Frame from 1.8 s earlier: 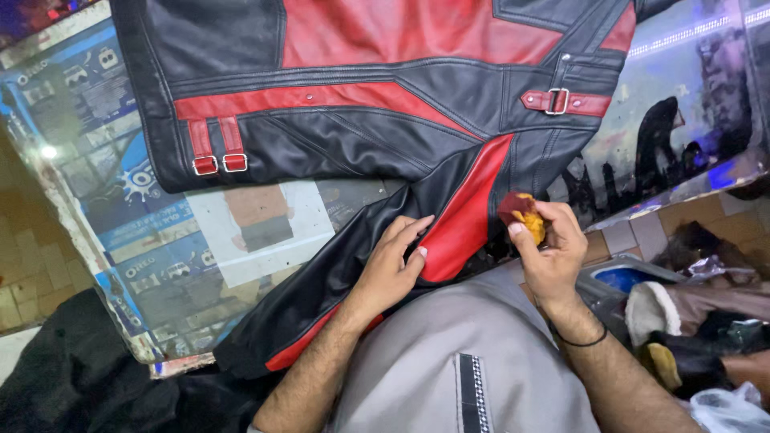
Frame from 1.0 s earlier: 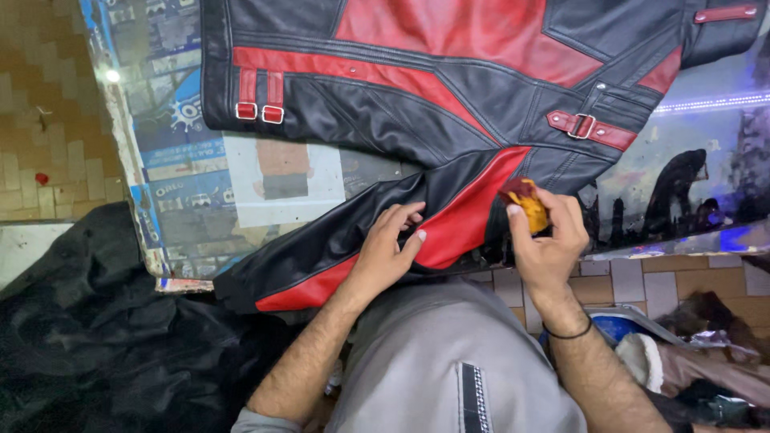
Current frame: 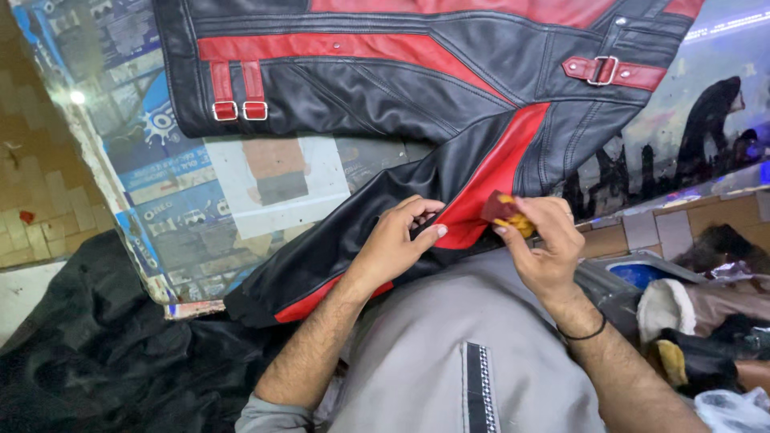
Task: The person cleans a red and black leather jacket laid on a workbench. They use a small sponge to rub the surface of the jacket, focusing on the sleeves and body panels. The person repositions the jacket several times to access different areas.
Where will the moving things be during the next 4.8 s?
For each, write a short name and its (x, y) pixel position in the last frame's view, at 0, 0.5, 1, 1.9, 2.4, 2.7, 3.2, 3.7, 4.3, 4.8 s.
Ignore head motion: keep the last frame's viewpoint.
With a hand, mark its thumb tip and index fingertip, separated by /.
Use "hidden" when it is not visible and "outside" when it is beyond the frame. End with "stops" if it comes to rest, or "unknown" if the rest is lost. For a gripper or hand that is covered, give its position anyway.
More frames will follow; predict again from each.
red and black leather jacket: (421, 78) (409, 77) (409, 72) (412, 74) (415, 70) (409, 75) (410, 82) (421, 101) (418, 106) (430, 108)
small red-stained yellow sponge: (508, 214) (475, 196) (455, 215) (497, 199) (506, 204) (552, 200) (537, 215) (470, 231) (477, 226) (467, 249)
left hand: (443, 230)/(442, 209) (431, 228)/(444, 206) (428, 233)/(444, 204) (435, 227)/(450, 205) (439, 228)/(450, 203) (441, 234)/(432, 214) (433, 244)/(428, 229) (433, 250)/(434, 226) (433, 250)/(432, 225) (433, 258)/(428, 210)
right hand: (501, 225)/(517, 203) (481, 205)/(480, 192) (466, 226)/(465, 212) (487, 199)/(500, 190) (499, 205)/(514, 193) (566, 214)/(577, 187) (538, 227)/(559, 199) (465, 232)/(475, 226) (467, 226)/(476, 216) (465, 250)/(479, 243)

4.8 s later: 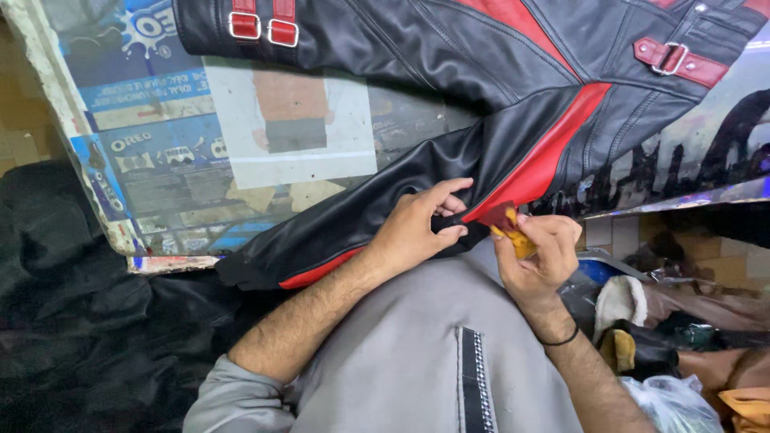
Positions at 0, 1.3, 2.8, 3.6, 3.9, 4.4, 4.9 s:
red and black leather jacket: (493, 66) (492, 77) (487, 75) (491, 54) (480, 48) (481, 34) (477, 28)
small red-stained yellow sponge: (508, 227) (495, 225) (492, 230) (502, 216) (523, 199) (540, 181) (522, 193)
left hand: (465, 234)/(468, 181) (465, 234)/(461, 165) (463, 230)/(461, 160) (463, 233)/(463, 166) (459, 230)/(458, 167) (457, 228)/(456, 164) (457, 224)/(454, 159)
right hand: (502, 229)/(525, 222) (487, 224)/(500, 223) (490, 227)/(493, 223) (496, 217)/(507, 210) (515, 202)/(528, 192) (529, 193)/(538, 181) (514, 199)/(523, 188)

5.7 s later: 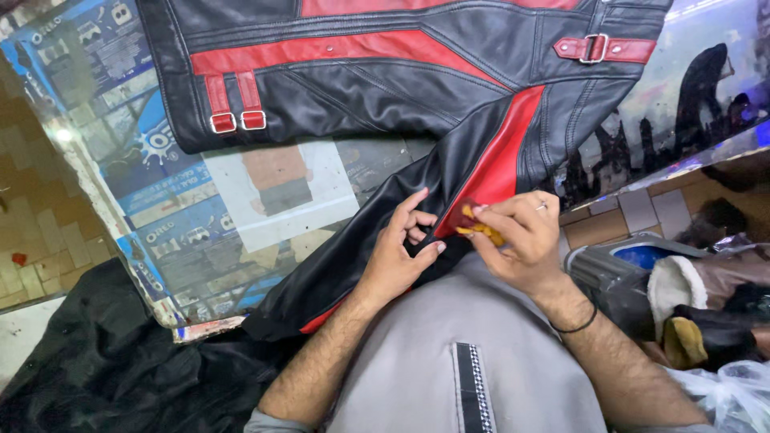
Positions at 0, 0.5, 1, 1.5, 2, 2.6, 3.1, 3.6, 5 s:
red and black leather jacket: (409, 72) (411, 76) (410, 64) (419, 53) (418, 65) (436, 57) (444, 52) (443, 56) (452, 43)
small red-stained yellow sponge: (476, 224) (519, 177) (594, 133) (599, 110) (605, 107) (592, 88) (589, 91) (589, 94) (514, 188)
left hand: (443, 247)/(426, 189) (442, 246)/(425, 190) (424, 206)/(425, 182) (408, 157)/(442, 126) (408, 198)/(413, 181) (361, 229)/(360, 216) (468, 239)/(436, 205) (461, 245)/(451, 218) (456, 250)/(455, 223)
right hand: (480, 223)/(489, 206) (499, 178)/(513, 166) (592, 137)/(614, 120) (613, 111)/(624, 88) (619, 112)/(627, 90) (614, 91)/(615, 61) (608, 93)/(608, 68) (603, 96)/(606, 70) (508, 190)/(512, 169)

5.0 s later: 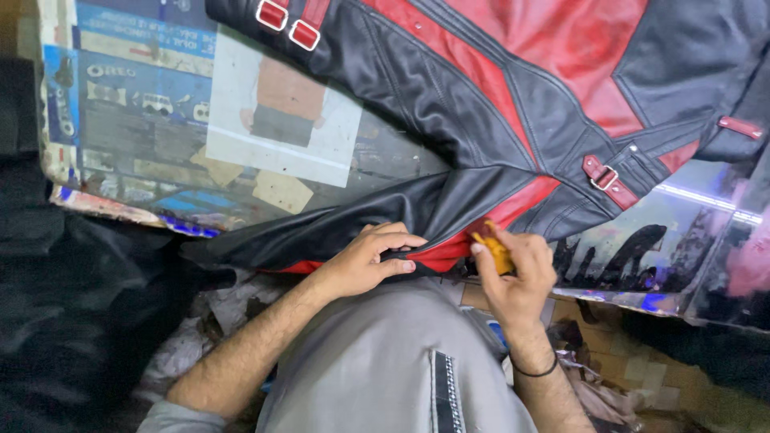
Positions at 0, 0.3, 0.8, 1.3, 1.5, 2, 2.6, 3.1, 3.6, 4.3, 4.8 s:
red and black leather jacket: (505, 96) (504, 90) (507, 81) (521, 63) (521, 49) (528, 30) outside (522, 20) (529, 28) (503, 32) (499, 5)
small red-stained yellow sponge: (491, 245) (552, 213) (546, 208) (616, 224) (626, 213) (608, 203) (610, 231) (599, 233) (603, 231) (613, 224) (582, 231)
left hand: (412, 269)/(423, 244) (411, 269)/(421, 245) (412, 268)/(420, 244) (389, 235)/(385, 209) (361, 208)/(347, 190) (344, 168)/(330, 163) (328, 59)/(318, 34) outside outside outside outside
right hand: (483, 244)/(499, 230) (537, 206)/(560, 194) (529, 205)/(548, 192) (622, 227)/(637, 213) (638, 226)/(643, 209) (617, 214)/(625, 195) (617, 241)/(627, 229) (604, 240)/(611, 233) (623, 240)/(619, 225) (648, 233)/(618, 195) (603, 244)/(610, 214)

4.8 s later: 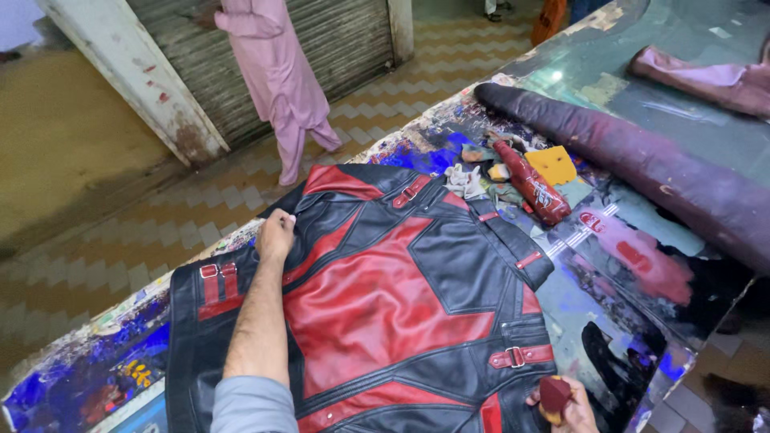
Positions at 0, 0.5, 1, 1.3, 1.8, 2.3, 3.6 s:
red and black leather jacket: (367, 307) (369, 300) (368, 307) (360, 307) (283, 365) (310, 428) (337, 419)
small red-stained yellow sponge: (553, 397) (550, 398) (548, 398) (535, 369) (431, 256) (591, 369) outside
left hand: (294, 214)/(289, 218) (285, 196)/(286, 219) (273, 206)/(271, 215) (195, 222)/(186, 232) outside outside outside
right hand: (572, 395)/(550, 361) (564, 394)/(552, 358) (562, 396)/(554, 370) (552, 373)/(540, 350) (438, 252)/(428, 241) (611, 368)/(584, 351) outside

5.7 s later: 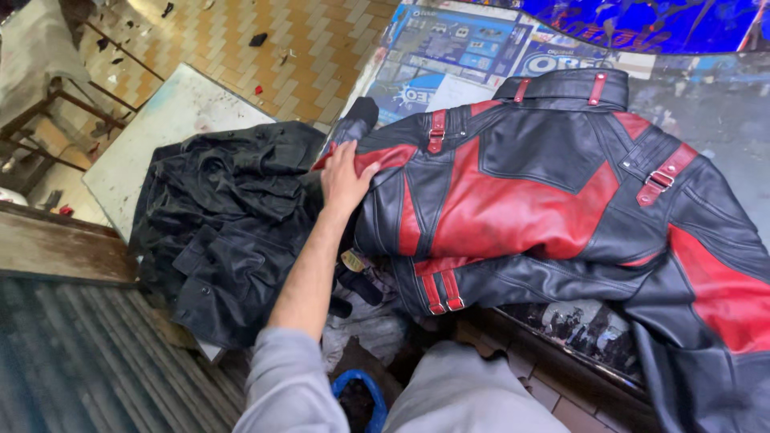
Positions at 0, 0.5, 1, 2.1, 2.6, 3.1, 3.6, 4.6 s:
red and black leather jacket: (529, 210) (523, 186) (495, 152) (453, 198) (498, 200) (500, 182) (512, 163) (534, 173)
left hand: (376, 165)/(354, 145) (367, 38)/(366, 27) outside (315, 192)/(302, 190) (611, 231)/(625, 221) (726, 258)/(707, 238) (722, 259)/(709, 239) (704, 240)/(704, 224)

